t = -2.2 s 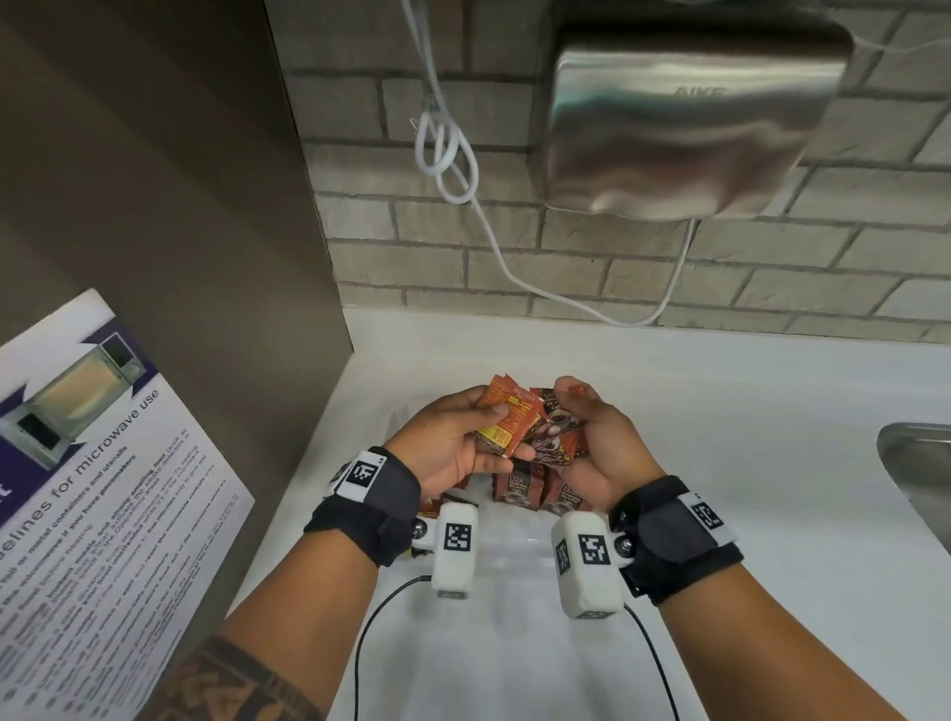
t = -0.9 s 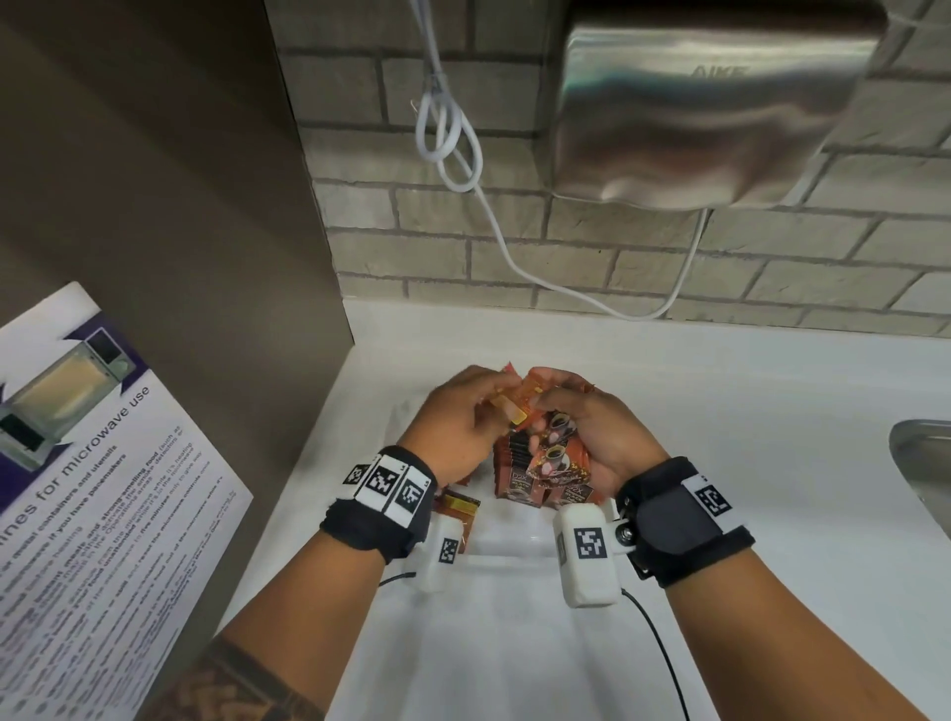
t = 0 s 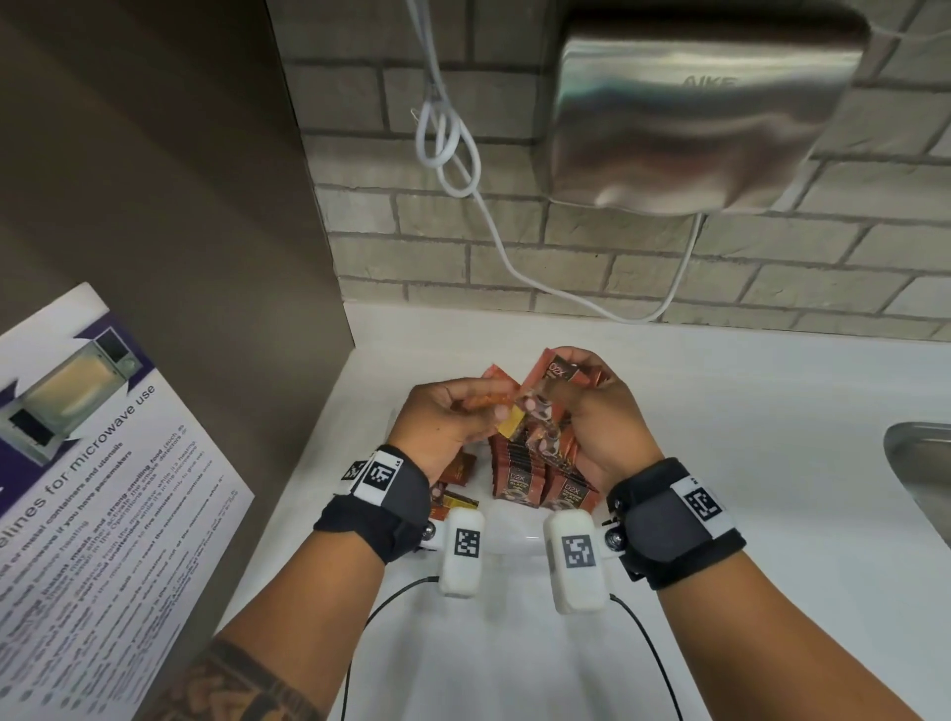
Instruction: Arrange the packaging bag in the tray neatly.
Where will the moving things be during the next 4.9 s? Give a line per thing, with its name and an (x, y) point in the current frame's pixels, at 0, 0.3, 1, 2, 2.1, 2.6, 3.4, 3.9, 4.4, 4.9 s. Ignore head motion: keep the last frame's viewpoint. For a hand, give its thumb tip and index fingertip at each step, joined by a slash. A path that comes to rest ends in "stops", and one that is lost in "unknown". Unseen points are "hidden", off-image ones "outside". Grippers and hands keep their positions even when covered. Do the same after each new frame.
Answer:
bunch of orange coffee sachets: (544, 409) (545, 429) (554, 442) (542, 442) (539, 446) (466, 416) (385, 377) (383, 382) (390, 390) (414, 407)
left hand: (509, 413)/(508, 382) (478, 412)/(494, 400) (466, 382)/(493, 369) (547, 472)/(577, 375) (547, 478)/(579, 390) (507, 442)/(456, 345) (415, 377)/(412, 344) (411, 381)/(410, 358) (413, 396)/(417, 372) (436, 421)/(439, 400)
right hand: (537, 390)/(546, 358) (524, 369)/(520, 380) (542, 351)/(508, 396) (510, 426)/(492, 409) (509, 426)/(490, 410) (474, 434)/(468, 438) (394, 478)/(402, 472) (392, 500)/(411, 473) (411, 494)/(410, 486) (434, 380)/(438, 368)

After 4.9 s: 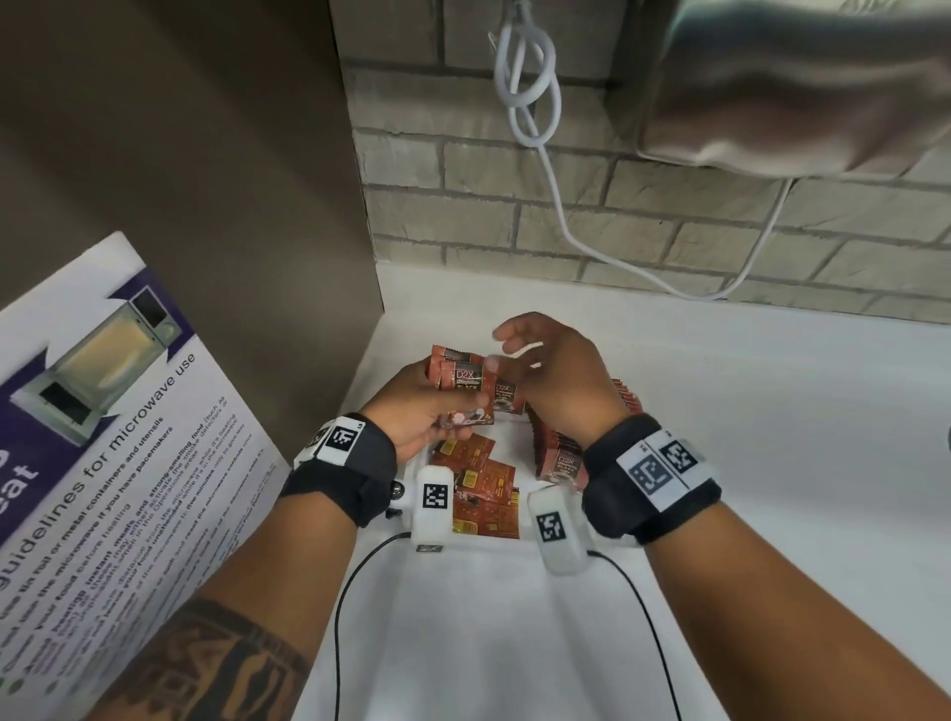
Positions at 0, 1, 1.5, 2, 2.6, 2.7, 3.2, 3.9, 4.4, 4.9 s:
bunch of orange coffee sachets: (464, 384) hidden hidden (496, 401) (467, 383) (457, 387) hidden hidden (489, 376) hidden
left hand: (488, 400)/(489, 376) (497, 459)/(495, 455) (507, 444)/(496, 445) (509, 437)/(502, 424) (500, 394)/(492, 400) (475, 408)/(468, 416) (513, 436)/(494, 449) (505, 437)/(500, 439) (519, 392)/(513, 389) (505, 439)/(485, 454)
right hand: (490, 355)/(495, 343) (514, 381)/(512, 388) (523, 383)/(512, 390) (518, 369)/(514, 374) (520, 343)/(519, 348) (534, 342)/(525, 352) (512, 382)/(510, 386) (526, 370)/(512, 373) (509, 361)/(513, 361) (520, 371)/(513, 379)

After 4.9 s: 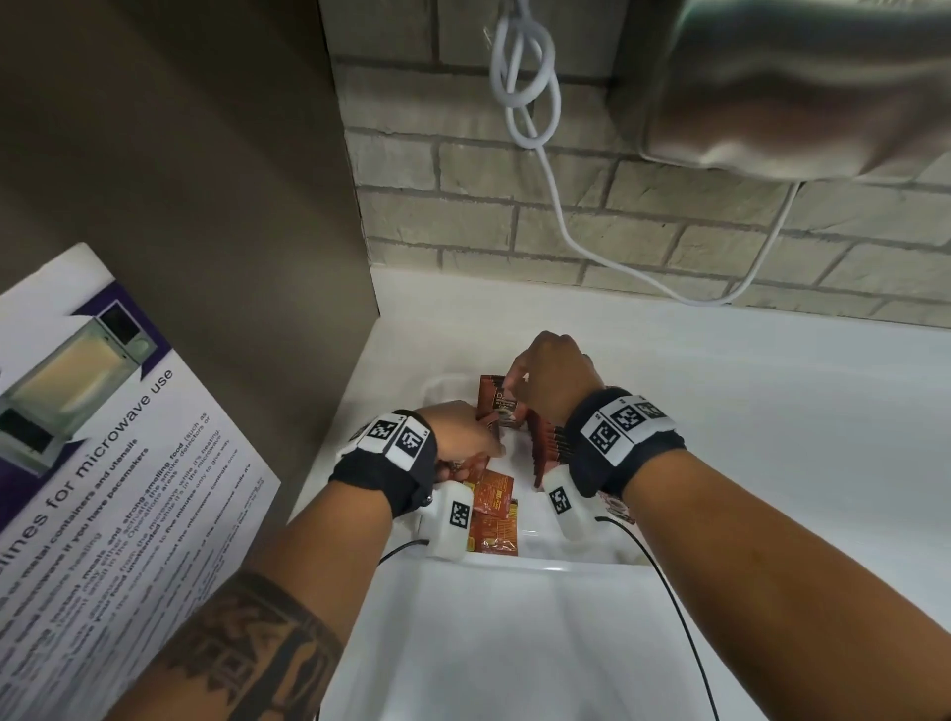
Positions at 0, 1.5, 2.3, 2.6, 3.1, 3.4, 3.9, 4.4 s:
bunch of orange coffee sachets: hidden hidden (487, 393) (443, 387) hidden hidden hidden hidden
left hand: (503, 450)/(482, 465) (506, 448)/(497, 457) (521, 407)/(519, 395) (459, 401)/(455, 416) (499, 451)/(487, 464) (502, 448)/(491, 460) (504, 448)/(492, 461) (510, 450)/(498, 464)
right hand: (519, 380)/(511, 387) (527, 399)/(519, 398) (514, 381)/(512, 379) (529, 360)/(518, 369) (527, 387)/(530, 397) (517, 387)/(511, 401) (523, 395)/(511, 398) (533, 398)/(521, 398)

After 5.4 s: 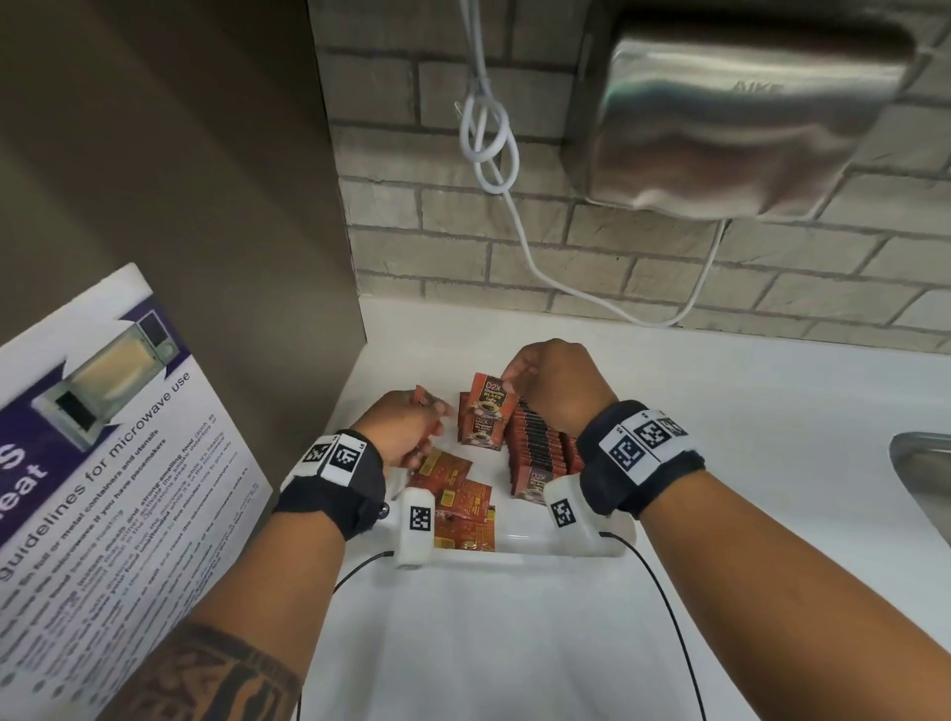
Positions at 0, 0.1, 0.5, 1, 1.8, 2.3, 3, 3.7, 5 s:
bunch of orange coffee sachets: (425, 400) hidden hidden hidden (470, 407) hidden hidden (475, 414) hidden
left hand: (438, 409)/(451, 416) (456, 439)/(458, 449) (476, 458)/(471, 470) (477, 458)/(470, 471) (489, 418)/(488, 422) (481, 466)/(473, 475) (485, 461)/(475, 474) (482, 443)/(494, 428) (478, 466)/(476, 472)
right hand: (515, 380)/(505, 389) (511, 391)/(499, 399) (500, 403)/(509, 415) (497, 422)/(488, 416) (488, 390)/(486, 391) (499, 403)/(494, 417) (498, 418)/(488, 424) (483, 403)/(484, 404) (496, 425)/(485, 433)

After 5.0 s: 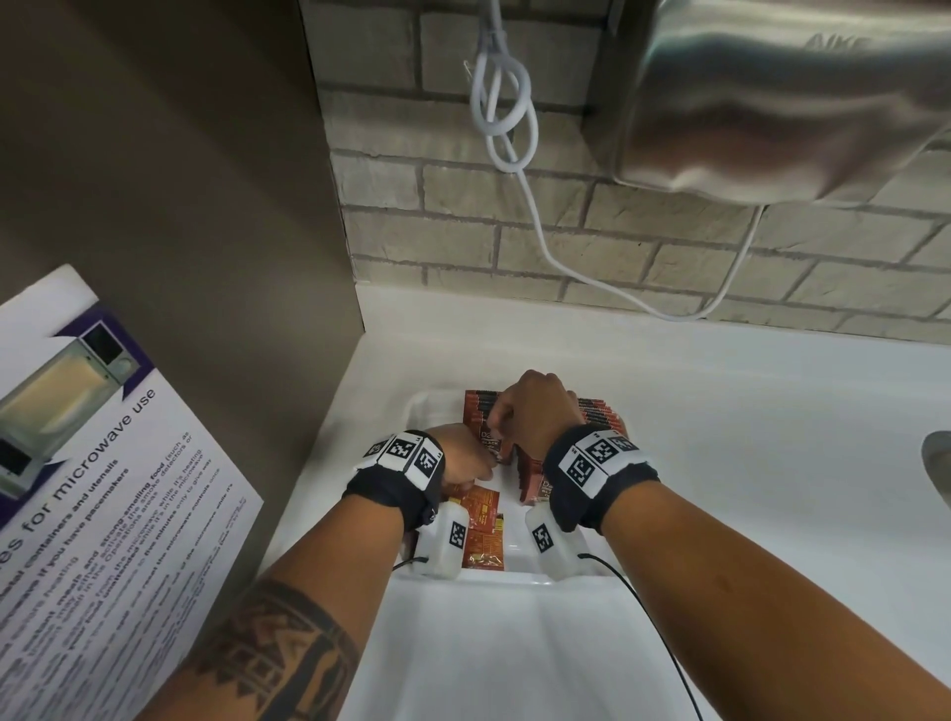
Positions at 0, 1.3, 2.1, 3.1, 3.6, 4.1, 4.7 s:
bunch of orange and yellow sachets: (481, 507) (465, 511) (461, 522) (465, 488) (535, 426) (543, 421) (532, 430)
left hand: (485, 471)/(482, 476) (445, 477)/(448, 472) (438, 516)/(449, 478) (439, 430)/(427, 442) (530, 412)/(553, 385) (533, 411)/(541, 392) (528, 405)/(536, 396)
right hand: (505, 428)/(493, 437) (478, 547)/(481, 523) (479, 527)/(480, 507) (473, 498)/(478, 486) (542, 428)/(540, 427) (560, 409)/(548, 425) (573, 431)/(544, 420)

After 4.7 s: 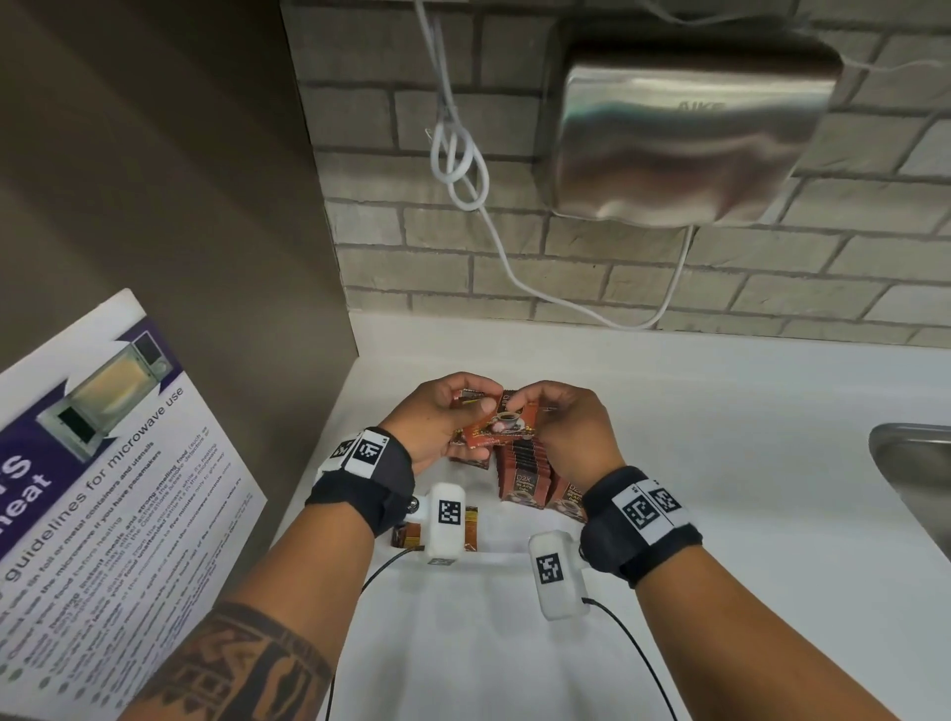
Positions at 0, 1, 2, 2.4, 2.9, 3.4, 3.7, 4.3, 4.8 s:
bunch of orange and yellow sachets: (498, 422) (494, 402) (492, 406) (510, 393) (463, 403) (446, 410) (413, 425) hidden hidden
left hand: (493, 401)/(502, 394) (461, 389)/(471, 386) (489, 408)/(487, 394) (504, 361)/(513, 397) (483, 393)/(496, 398) (466, 430)/(466, 405) (431, 439)/(429, 444) (460, 486)/(461, 489) (467, 477)/(466, 487)
right hand: (533, 422)/(506, 411) (515, 401)/(519, 384) (491, 407)/(496, 389) (492, 399)/(483, 385) (458, 409)/(483, 364) (474, 390)/(469, 388) (484, 402)/(477, 410) (481, 425)/(493, 422) (488, 426)/(476, 435)

